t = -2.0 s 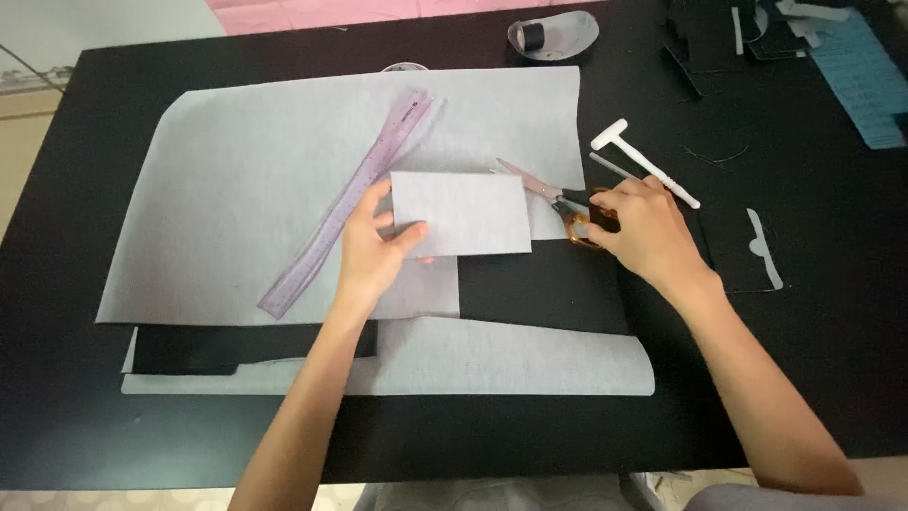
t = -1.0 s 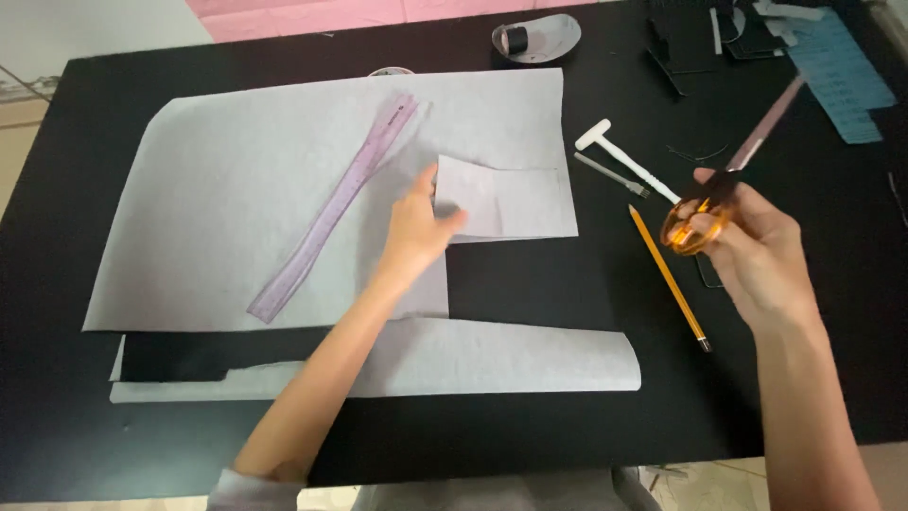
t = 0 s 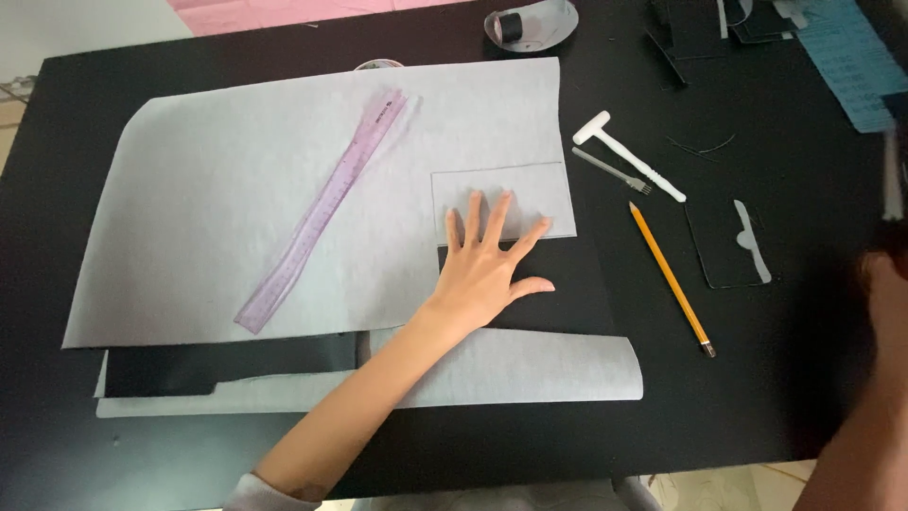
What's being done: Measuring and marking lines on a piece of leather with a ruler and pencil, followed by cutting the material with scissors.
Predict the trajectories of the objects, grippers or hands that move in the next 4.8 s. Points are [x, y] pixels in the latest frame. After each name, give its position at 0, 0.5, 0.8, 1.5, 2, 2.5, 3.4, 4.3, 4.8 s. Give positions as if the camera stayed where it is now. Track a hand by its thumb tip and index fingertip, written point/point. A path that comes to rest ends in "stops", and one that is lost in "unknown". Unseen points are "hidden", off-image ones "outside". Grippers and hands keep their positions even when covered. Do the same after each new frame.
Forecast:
scissors with amber handles: [895, 227] [839, 231] [818, 220] stops
orange pencil: [671, 278] [671, 278] [671, 278] [671, 278] [670, 277] [659, 277] [686, 251] [628, 111] [500, 139]
left hand: [551, 285]/[549, 220] [550, 283]/[551, 224] [549, 284]/[552, 224] [551, 283]/[553, 220] [551, 285]/[553, 222] [551, 283]/[554, 222] [554, 282]/[554, 221] [552, 284]/[546, 218] [551, 286]/[532, 235]
right hand: [871, 254]/[857, 271] [870, 263]/[865, 241] [754, 236]/[751, 227] [682, 255]/[675, 244] [721, 271]/[664, 258] [683, 259]/[643, 262] [665, 225]/[670, 228] [542, 119]/[541, 117] [436, 159]/[449, 162]

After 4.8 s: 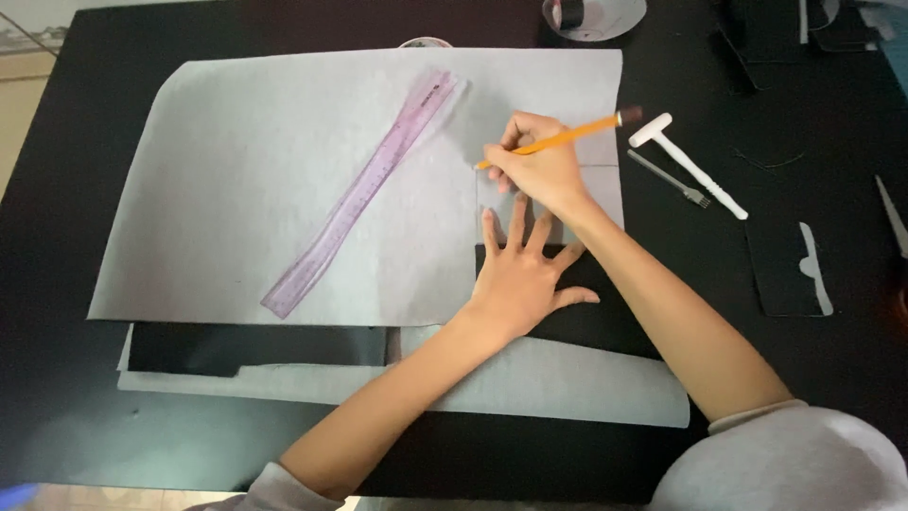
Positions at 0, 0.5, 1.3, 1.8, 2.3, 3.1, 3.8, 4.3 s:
small gray rectangular leather piece: [548, 210] [547, 210] [547, 211] [548, 213] [592, 195] stops
orange pencil: [559, 138] [552, 132] [550, 132] [550, 139] [546, 154] [538, 162] [535, 159] [532, 157]
right hand: [487, 152]/[500, 157] [482, 146]/[498, 155] [481, 155]/[497, 161] [483, 168]/[496, 175] [481, 194]/[495, 200] [478, 220]/[493, 219] stops

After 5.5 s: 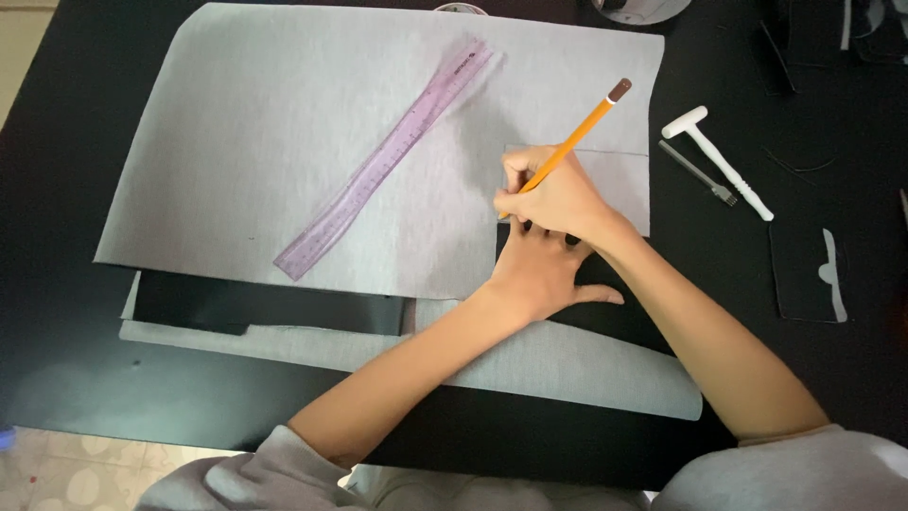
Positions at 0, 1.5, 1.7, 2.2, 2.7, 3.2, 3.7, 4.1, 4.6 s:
small gray rectangular leather piece: [620, 182] [567, 191] stops
orange pencil: [566, 148] [588, 95] stops
right hand: [498, 200]/[515, 205] [513, 113]/[539, 128] [513, 116]/[537, 128] [512, 123]/[525, 128] stops

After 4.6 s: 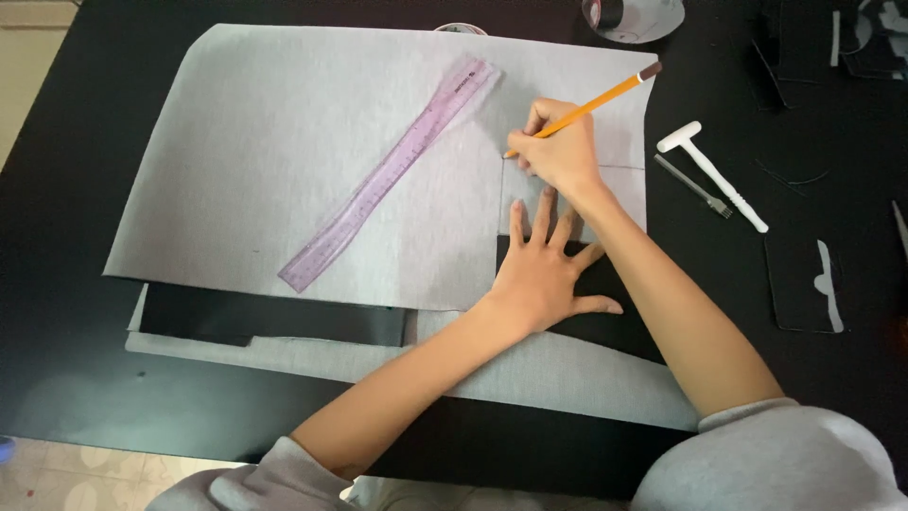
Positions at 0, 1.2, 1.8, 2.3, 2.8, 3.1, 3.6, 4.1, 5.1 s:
small gray rectangular leather piece: [567, 203] [568, 202] [571, 204] [571, 204] [571, 203] [570, 203] [593, 254] [602, 246] [836, 181]
orange pencil: [583, 109] [589, 105] [768, 163] [750, 156] [749, 158] [749, 157] [856, 235] [686, 277] [721, 325]
translucent purple ruler: [389, 172] [389, 172] [389, 172] [389, 172] [389, 172] [389, 172] [389, 172] [389, 172] [449, 198]
left hand: [620, 311]/[600, 244] [621, 312]/[602, 240] [617, 313]/[623, 228] [618, 314]/[623, 228] [617, 312]/[624, 228] [618, 312]/[624, 227] [603, 286]/[640, 272] [669, 397]/[638, 409] [444, 217]/[441, 177]
right hand: [516, 139]/[525, 143] [518, 133]/[532, 137] [675, 144]/[683, 153] [666, 156]/[671, 160] [666, 157]/[668, 162] [668, 157]/[670, 162] [742, 169]/[762, 174] [642, 276]/[675, 250] [675, 280]/[683, 259]

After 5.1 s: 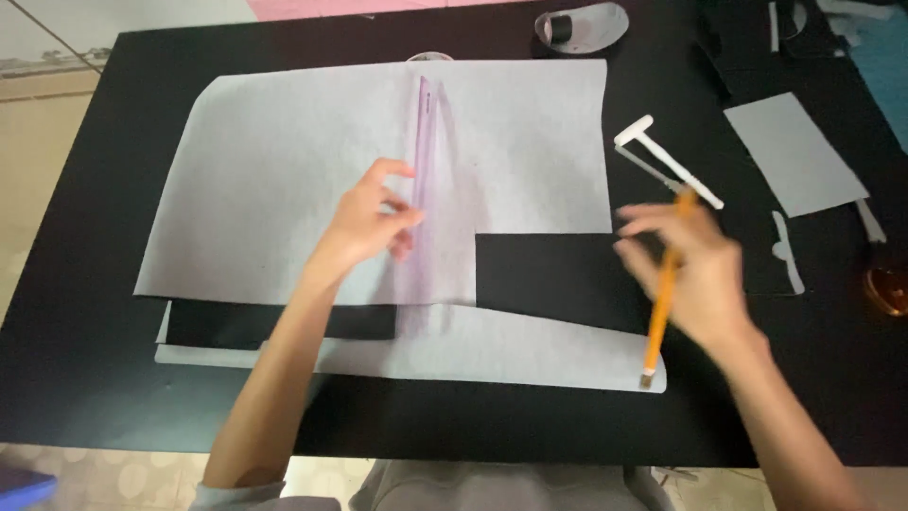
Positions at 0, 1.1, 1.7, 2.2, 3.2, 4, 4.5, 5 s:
orange pencil: [667, 285] [573, 320] [557, 258] [557, 258] [559, 257] [688, 215] [677, 205] [673, 205]
translucent purple ruler: [421, 199] [459, 184] [462, 182] [461, 182] [462, 181] [461, 179] [460, 174] [461, 170]
left hand: [419, 216]/[413, 182] [469, 246]/[458, 181] [473, 248]/[467, 152] [470, 247]/[467, 153] [471, 250]/[464, 154] stops
right hand: [625, 250]/[627, 230] [531, 298]/[519, 281] [514, 236]/[508, 217] [512, 236]/[506, 213] [512, 235]/[507, 213] [672, 171]/[679, 168] [653, 170]/[655, 172] [649, 170]/[651, 174]

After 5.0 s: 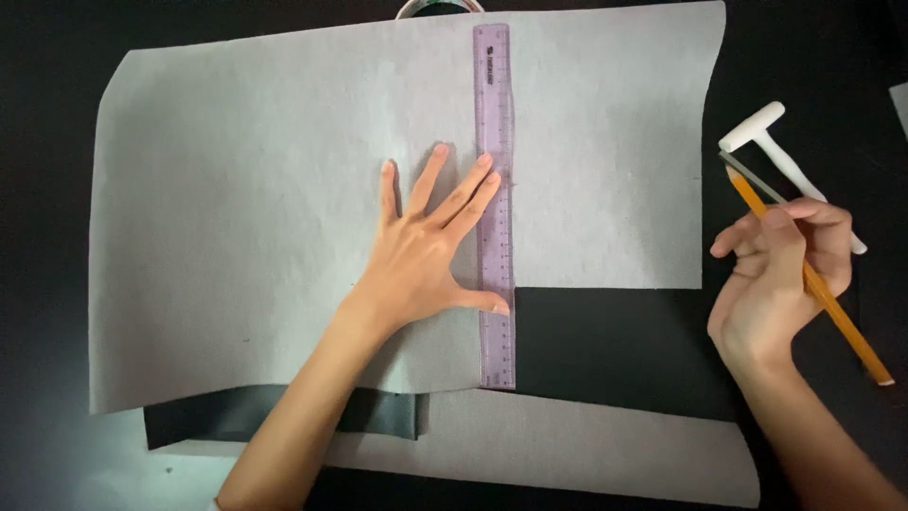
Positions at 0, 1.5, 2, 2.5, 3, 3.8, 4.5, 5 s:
orange pencil: [809, 274] [779, 288] [759, 202] [816, 263] [804, 269] [638, 193] stops
right hand: [777, 211]/[780, 219] [722, 217]/[746, 219] [708, 129]/[712, 142] [746, 198]/[774, 191] [722, 206]/[743, 209] [545, 170]/[566, 198] [542, 169]/[564, 193] [546, 168]/[562, 187]

